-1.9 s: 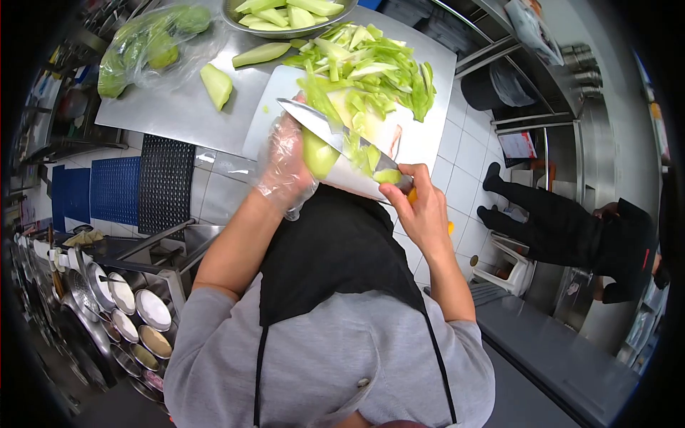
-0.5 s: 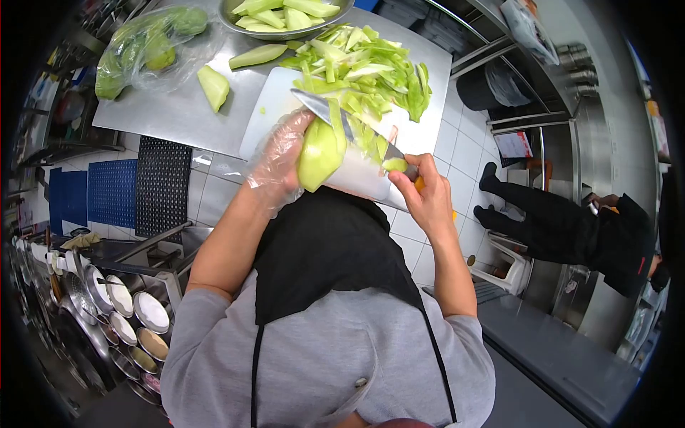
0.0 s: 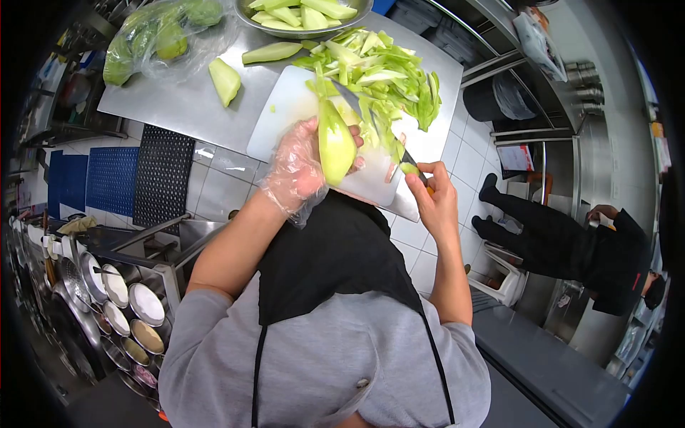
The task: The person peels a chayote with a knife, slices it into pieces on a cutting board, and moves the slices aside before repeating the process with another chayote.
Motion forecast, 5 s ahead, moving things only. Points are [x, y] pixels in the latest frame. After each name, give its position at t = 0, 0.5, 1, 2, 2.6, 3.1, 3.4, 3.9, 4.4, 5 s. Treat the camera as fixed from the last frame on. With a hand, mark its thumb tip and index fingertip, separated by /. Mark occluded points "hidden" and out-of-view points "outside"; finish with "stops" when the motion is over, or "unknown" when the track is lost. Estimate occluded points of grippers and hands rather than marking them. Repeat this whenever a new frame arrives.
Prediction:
chef's knife with orange handle: [383, 137] [372, 164] [365, 155] [383, 148] [384, 151] [392, 133] [388, 122] [422, 148] [415, 169] [371, 112]
pale peeled chayote wedge: [335, 143] [325, 120] [321, 129] [329, 139] [325, 145] [299, 50] [312, 4] [297, 10] stops
left hand: [313, 113]/[342, 113] [309, 95]/[331, 93] [307, 99]/[328, 96] [318, 103]/[344, 109] [320, 111]/[346, 120] [280, 26]/[302, 26] outside [405, 149]/[418, 124] [354, 72]/[364, 53] [272, 78]/[278, 75]
right hand: [408, 175]/[420, 173] [398, 203]/[416, 191] [387, 193]/[406, 184] [407, 184]/[421, 181] [405, 192]/[421, 185] [409, 170]/[424, 172] [401, 171]/[423, 163] [416, 159]/[441, 147] [428, 204]/[444, 203] [397, 140]/[404, 147]

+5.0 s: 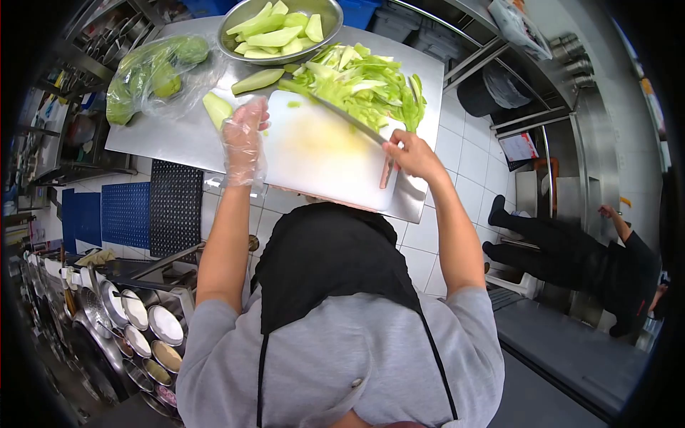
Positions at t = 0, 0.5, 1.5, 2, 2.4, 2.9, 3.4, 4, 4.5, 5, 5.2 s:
chef's knife with orange handle: [355, 123] [359, 148] [383, 153] [405, 139] [353, 136] [368, 159] [350, 145] [341, 148] [346, 146] [355, 135] [368, 134]
green chayote wedge: [258, 80] [260, 79] [291, 129] [285, 128] [290, 122] [288, 122] [287, 105] [285, 117] [292, 120] [300, 113] [296, 158]
left hand: [258, 105]/[264, 101] [254, 94]/[252, 85] [278, 141]/[277, 115] [261, 99]/[272, 103] [263, 96]/[276, 100] [257, 104]/[260, 110] [264, 103]/[274, 103] [272, 100]/[282, 100] [278, 107]/[287, 109] [279, 100]/[292, 103] [308, 117]/[320, 116]
right hand: [383, 145]/[393, 151] [386, 171]/[392, 179] [400, 180]/[404, 190] [389, 169]/[392, 162] [368, 185]/[379, 162] [374, 190]/[378, 185] [365, 180]/[375, 170] [356, 184]/[382, 158] [360, 184]/[388, 161] [371, 174]/[386, 161] [379, 168]/[408, 150]

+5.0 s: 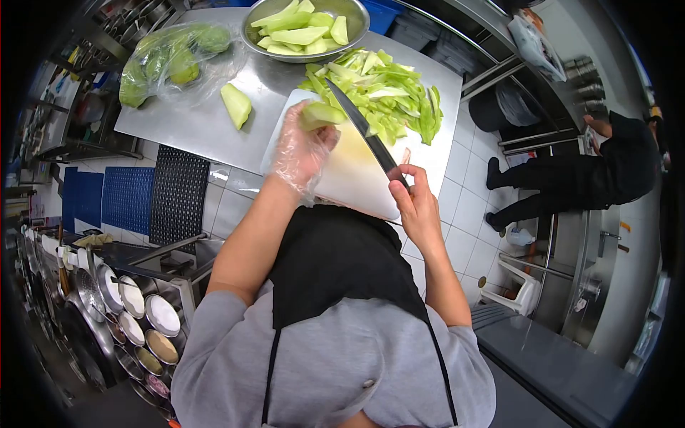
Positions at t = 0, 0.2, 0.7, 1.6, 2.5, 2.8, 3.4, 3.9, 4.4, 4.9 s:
chef's knife with orange handle: [375, 142] [387, 143] [396, 143] [356, 172] [340, 164] [329, 156] [344, 167] [346, 164] [358, 135] [347, 173]
green chayote wedge: [322, 114] [316, 160] [343, 194] [337, 126] [350, 140] [358, 151] [342, 132] [340, 130] [344, 161] [326, 124]
left hand: [303, 99]/[315, 104] [332, 120]/[343, 119] [373, 167]/[391, 135] [328, 96]/[341, 102] [342, 115]/[351, 122] [353, 124]/[362, 131] [332, 105]/[343, 116] [330, 103]/[340, 112] [335, 117]/[351, 119] [305, 96]/[326, 102]
right hand: [388, 182]/[403, 171] [396, 177]/[425, 162] [401, 177]/[431, 158] [371, 213]/[399, 179] [360, 203]/[384, 168] [351, 201]/[376, 164] [361, 209]/[393, 172] [363, 205]/[390, 175] [377, 184]/[396, 160] [365, 217]/[395, 183]

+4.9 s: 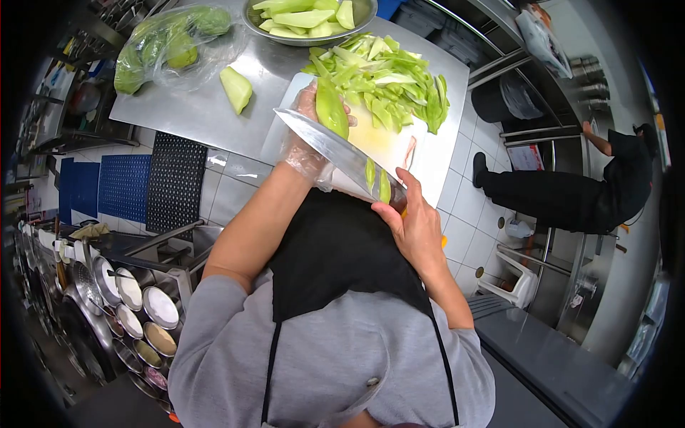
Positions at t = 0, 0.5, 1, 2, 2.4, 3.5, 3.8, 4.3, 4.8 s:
chef's knife with orange handle: [353, 160] [346, 155] [353, 124] [360, 152] [340, 140] [347, 149] [362, 112] [375, 133] [375, 136]
green chayote wedge: [332, 109] [334, 112] [338, 145] [320, 100] [343, 114] [333, 109] [349, 144] [324, 131] [326, 129]
left hand: [311, 80]/[332, 87] [316, 86]/[333, 96] [324, 101]/[344, 102] [291, 76]/[317, 71] [320, 89]/[339, 86] [310, 85]/[328, 82] [332, 101]/[346, 103] [312, 103]/[329, 107] [316, 97]/[330, 102]
right hand: [371, 207]/[403, 172] [365, 197]/[393, 166] [375, 169]/[396, 147] [378, 203]/[415, 172] [365, 189]/[398, 157] [372, 190]/[397, 162] [384, 158]/[407, 142] [389, 167]/[408, 154] [391, 173]/[407, 158]

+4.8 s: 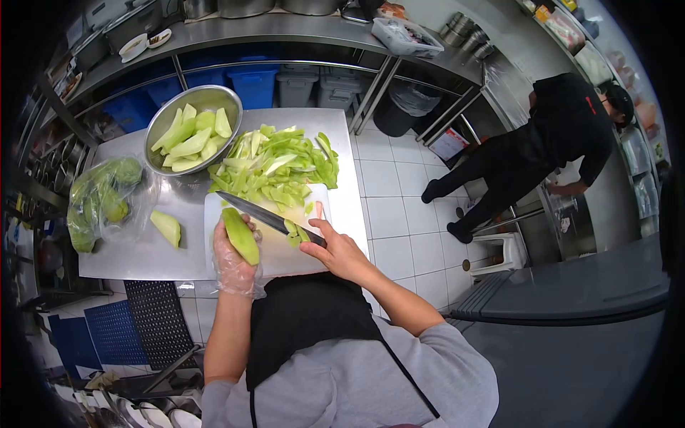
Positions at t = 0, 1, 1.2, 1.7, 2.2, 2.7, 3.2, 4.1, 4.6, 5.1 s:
chef's knife with orange handle: [278, 223] [277, 236] [273, 250] [274, 248] [277, 250] [278, 246] [281, 242] [297, 201] [320, 206] [305, 223]
green chayote wedge: [241, 235] [243, 232] [236, 215] [236, 213] [236, 216] [245, 227] [246, 230] [280, 257] [280, 227] [246, 212]
left hand: [222, 214]/[234, 213] [217, 204]/[227, 202] [216, 198]/[227, 197] [218, 200]/[231, 201] [216, 201]/[229, 202] [226, 204]/[232, 204] [226, 203]/[231, 203] [282, 220]/[298, 216] [286, 196]/[296, 190] [228, 189]/[243, 182]
right hand: [302, 246]/[315, 224] [307, 263]/[316, 234] [302, 276]/[315, 238] [303, 277]/[316, 238] [307, 277]/[321, 244] [308, 272]/[321, 244] [311, 268]/[322, 243] [313, 229]/[335, 191] [337, 230]/[357, 185] [329, 258]/[342, 230]

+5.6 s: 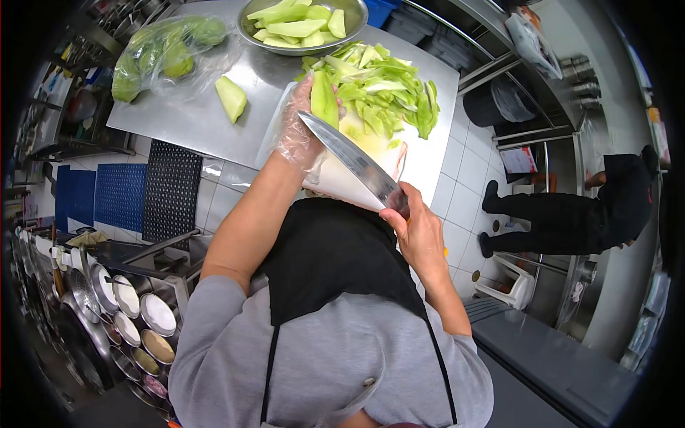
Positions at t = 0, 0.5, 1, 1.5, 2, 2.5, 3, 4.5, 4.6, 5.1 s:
chef's knife with orange handle: [364, 168] [365, 167] [362, 168] [355, 151] [362, 159] [360, 151] [379, 126] [370, 152] [365, 154] [364, 160]
green chayote wedge: [324, 104] [322, 101] [317, 101] [327, 115] [325, 122] [335, 135] [332, 146] [324, 135] [324, 132] [316, 119]
left hand: [307, 74]/[325, 80] [303, 73]/[321, 77] [293, 75]/[309, 77] [307, 85]/[322, 87] [308, 91]/[320, 91] [318, 96]/[331, 94] [324, 109]/[338, 113] [316, 97]/[328, 93] [313, 97]/[328, 93] [303, 89]/[315, 83]
right hand: [378, 213]/[405, 186] [381, 209]/[403, 187] [378, 209]/[400, 190] [369, 190]/[399, 166] [382, 196]/[404, 179] [375, 186]/[400, 169] [388, 156]/[409, 151] [384, 186]/[407, 169] [382, 188]/[405, 170] [383, 197]/[403, 178]

